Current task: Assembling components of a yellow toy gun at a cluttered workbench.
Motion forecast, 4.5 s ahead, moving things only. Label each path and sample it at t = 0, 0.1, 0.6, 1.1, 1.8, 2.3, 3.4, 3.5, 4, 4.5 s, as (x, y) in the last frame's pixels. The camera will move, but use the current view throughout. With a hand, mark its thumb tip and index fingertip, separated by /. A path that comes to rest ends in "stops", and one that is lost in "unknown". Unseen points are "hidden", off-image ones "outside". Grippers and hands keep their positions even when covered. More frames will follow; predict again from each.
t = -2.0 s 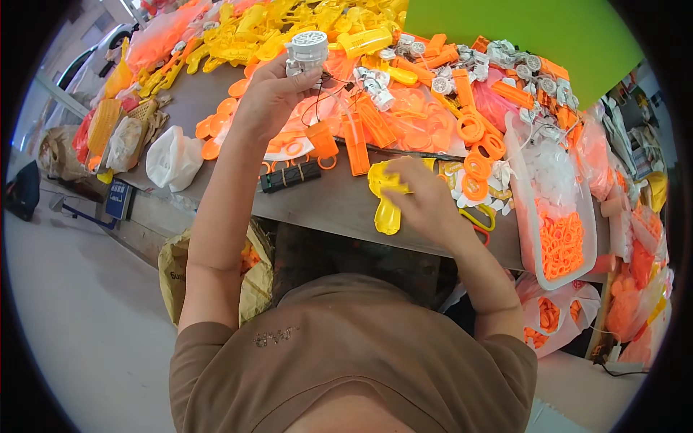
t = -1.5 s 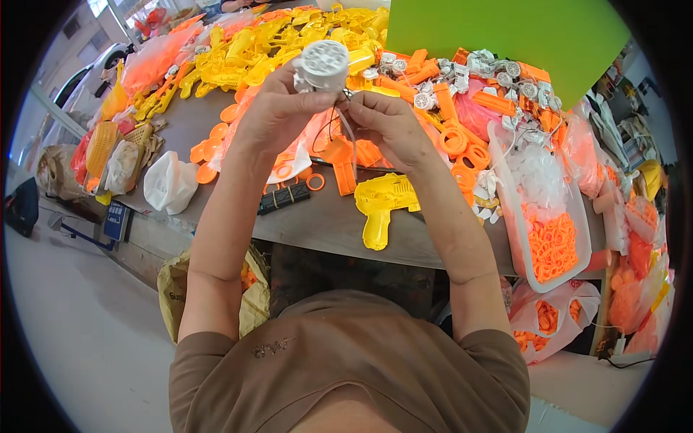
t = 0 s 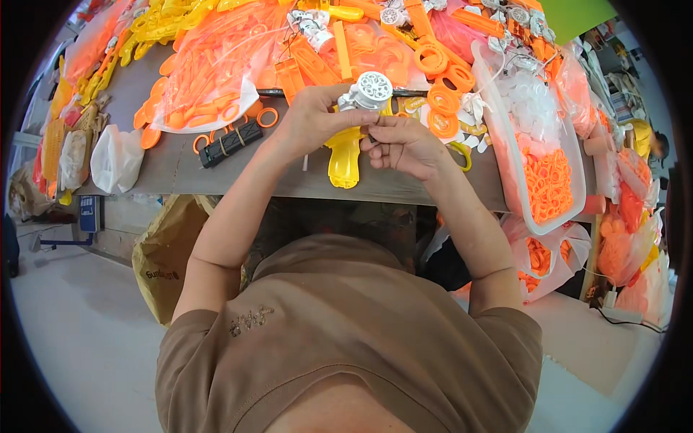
yellow toy gun shell half: (344, 149) (344, 149) (352, 139) (350, 141) (346, 153) (340, 144) (331, 139) (332, 138) (323, 130) (322, 134)
white motor mechanism with tube: (366, 94) (364, 83) (349, 90) (350, 94) (362, 95) (348, 95) (346, 100) (350, 104) (364, 116) (365, 124)
orange battery holder with wires: (342, 50) (342, 50) (342, 50) (342, 50) (342, 50) (342, 50) (342, 50) (342, 50) (342, 50) (366, 83)
left hand: (368, 113)/(368, 103) (368, 109)/(368, 97) (360, 96)/(355, 97) (361, 106)/(352, 101) (369, 110)/(352, 105) (355, 110)/(340, 101) (353, 117)/(339, 101) (354, 123)/(341, 101) (360, 205)/(367, 180) (351, 80)/(381, 75)
right hand: (375, 126)/(363, 127) (372, 124)/(362, 122) (372, 121)/(375, 124) (368, 125)/(377, 129) (362, 129)/(370, 111) (366, 151)/(361, 126) (352, 146)/(360, 123) (367, 122)/(379, 101) (367, 122)/(372, 99) (371, 127)/(374, 105)

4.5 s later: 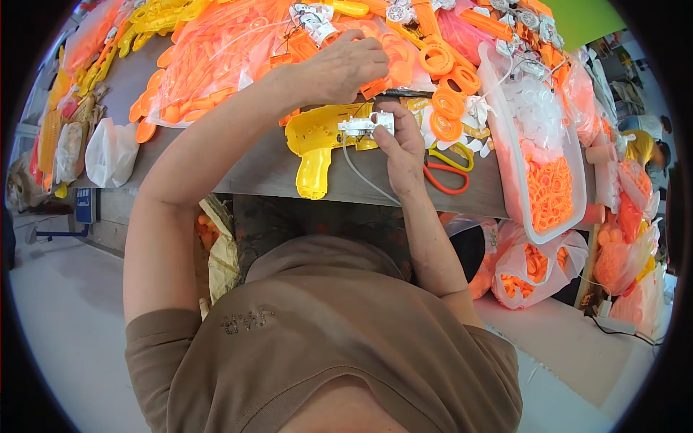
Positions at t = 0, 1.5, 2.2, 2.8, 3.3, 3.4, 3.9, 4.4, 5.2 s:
yellow toy gun shell half: (323, 134) (321, 141) (327, 138) (327, 154) (327, 154) (327, 154) (327, 154) (327, 154) (320, 141)
white motor mechanism with tube: (368, 126) (361, 128) (361, 129) (355, 124) (347, 134) (346, 135) (342, 135) (339, 144) (284, 128)
orange battery holder with wires: (371, 84) (297, 128) (306, 167) (304, 158) (299, 152) (288, 180) (281, 198) (282, 207) (287, 185)
left hand: (355, 79)/(386, 76) (307, 135)/(300, 112) (320, 130)/(315, 108) (313, 136)/(309, 114) (337, 146)/(324, 127) (333, 144)/(323, 129) (326, 148)/(323, 137) (316, 151)/(333, 123) (298, 148)/(286, 111)
right hand: (374, 129)/(378, 107) (360, 135)/(374, 116) (362, 134)/(375, 116) (359, 116)/(363, 109) (343, 121)/(349, 117) (343, 120)/(348, 114) (337, 124)/(343, 115) (329, 142)/(335, 114) (322, 173)/(321, 99)

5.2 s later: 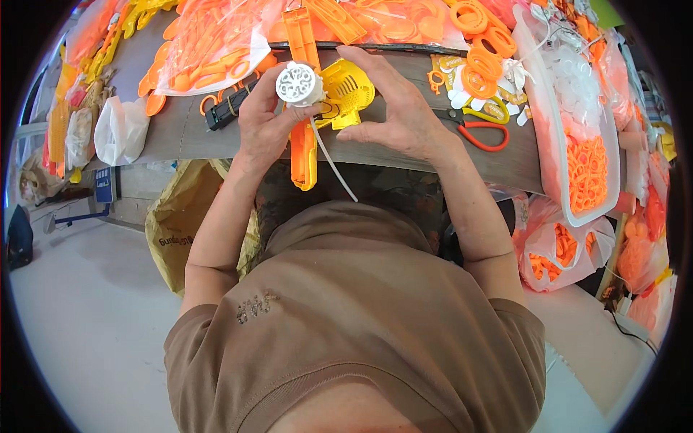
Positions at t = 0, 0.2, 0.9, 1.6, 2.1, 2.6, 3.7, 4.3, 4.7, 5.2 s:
yellow toy gun shell half: (340, 95) (337, 91) (325, 76) (327, 74) (329, 70) (349, 84) (337, 121) stops
white motor mechanism with tube: (299, 86) (304, 83) (303, 62) (305, 62) (305, 57) (342, 63) (361, 81) (354, 95) (349, 98) (340, 110)
orange battery holder with wires: (302, 146) (301, 143) (302, 130) (304, 131) (304, 128) (309, 138) (311, 142) (298, 142) (295, 145) (289, 121)
left hand: (316, 107)/(301, 67) (312, 103)/(300, 63) (307, 94)/(306, 59) (308, 92)/(304, 63) (311, 84)/(303, 56) (333, 85)/(334, 53) (334, 81)/(333, 55) (328, 94)/(334, 74) (325, 98)/(328, 76) (322, 125)/(296, 88)
right hand: (344, 133)/(340, 51) (340, 129)/(335, 44) (335, 108)/(323, 27) (336, 104)/(329, 28) (333, 101)/(330, 19) (348, 86)/(359, 35) (387, 86)/(386, 60) (381, 115)/(380, 72) (371, 122)/(375, 76) (352, 146)/(360, 87)

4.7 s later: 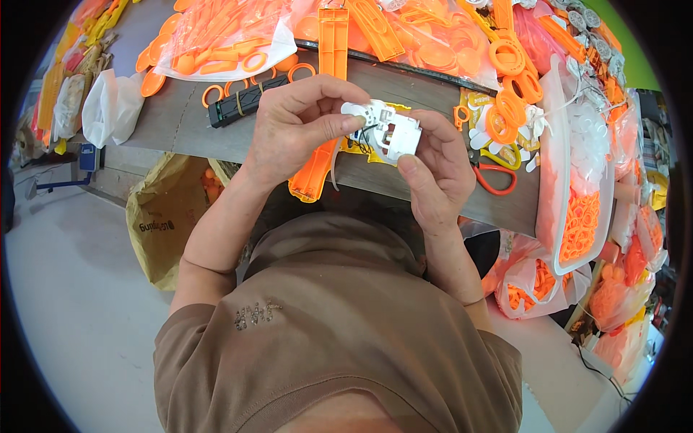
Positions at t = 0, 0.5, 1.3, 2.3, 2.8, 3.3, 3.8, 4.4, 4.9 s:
white motor mechanism with tube: (383, 130) (375, 146) (383, 145) (382, 137) (386, 127) (378, 115) (377, 121) (363, 135) (327, 112)
orange battery holder with wires: (314, 169) (315, 146) (332, 151) (312, 194) (319, 192) (320, 182) (311, 190) (312, 195) (309, 184)
left hand: (356, 123)/(364, 99) (350, 155)/(331, 110) (365, 161)/(365, 116) (369, 138)/(364, 113) (373, 131)/(373, 111) (364, 117)/(358, 106) (359, 137)/(376, 88) (331, 133)/(357, 98) (328, 129)/(318, 88)
right hand: (402, 163)/(415, 111) (381, 188)/(401, 123) (384, 162)/(394, 131) (384, 144)/(392, 131) (386, 133)/(396, 120) (374, 116)/(384, 105) (372, 96)/(380, 75) (365, 105)/(364, 77) (369, 160)/(357, 93)

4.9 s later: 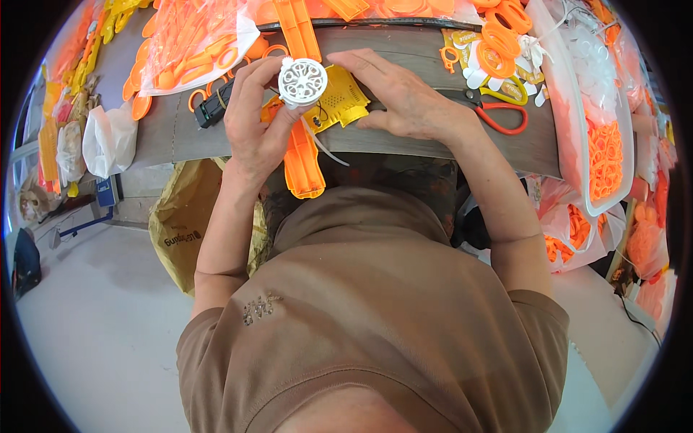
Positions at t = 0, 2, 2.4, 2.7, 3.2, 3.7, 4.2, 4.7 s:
yellow toy gun shell half: (334, 101) (322, 90) (331, 81) (336, 80) (356, 75) (354, 69) (355, 63) (361, 67)
white motor mechanism with tube: (302, 82) (231, 136) (292, 157) (314, 153) (343, 138) (345, 126) (316, 89) (327, 51)
orange battery holder with wires: (302, 158) (285, 113) (294, 87) (304, 88) (318, 88) (322, 76) (315, 65) (300, 113)
left hand: (308, 99)/(285, 62) (266, 133)/(209, 103) (292, 150)/(273, 135) (311, 145)/(303, 132) (329, 134)/(334, 121) (328, 117)/(333, 90) (304, 88)/(286, 60) (326, 76)/(303, 48)
right hand: (362, 123)/(330, 57) (325, 138)/(337, 47) (336, 138)/(366, 45) (351, 134)/(387, 43) (370, 126)/(413, 41) (366, 115)/(404, 41) (362, 110)/(397, 40) (358, 104)/(392, 37)

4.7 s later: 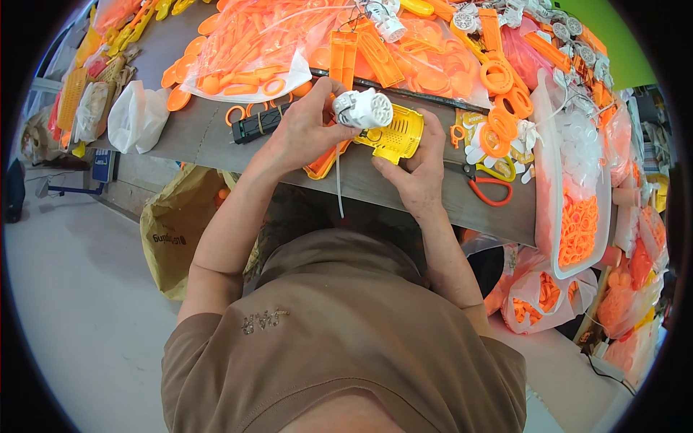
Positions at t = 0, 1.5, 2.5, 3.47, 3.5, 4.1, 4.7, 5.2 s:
yellow toy gun shell half: (388, 132) (382, 96) (362, 126) (385, 154) (382, 154) (358, 139) (345, 132) (353, 122)
white motor mechanism with tube: (362, 109) (385, 115) (136, 92) (75, 133) (71, 132) hidden hidden hidden
orange battery holder with wires: (326, 157) (353, 123) (133, 143) (70, 143) (66, 144) (63, 138) (57, 124) (57, 124)
left hand: (356, 131)/(342, 101) (365, 126)/(357, 96) (151, 101)/(138, 94) (64, 136)/(69, 135) (62, 135)/(70, 130) (61, 87)/(57, 80) outside (341, 180)/(350, 138)
right hand: (375, 162)/(417, 110) (383, 126)/(392, 109) (398, 132)/(405, 111) (402, 170)/(407, 143) (399, 171)/(404, 143) (385, 162)/(393, 140) (371, 157)/(383, 139) (371, 153)/(380, 138)

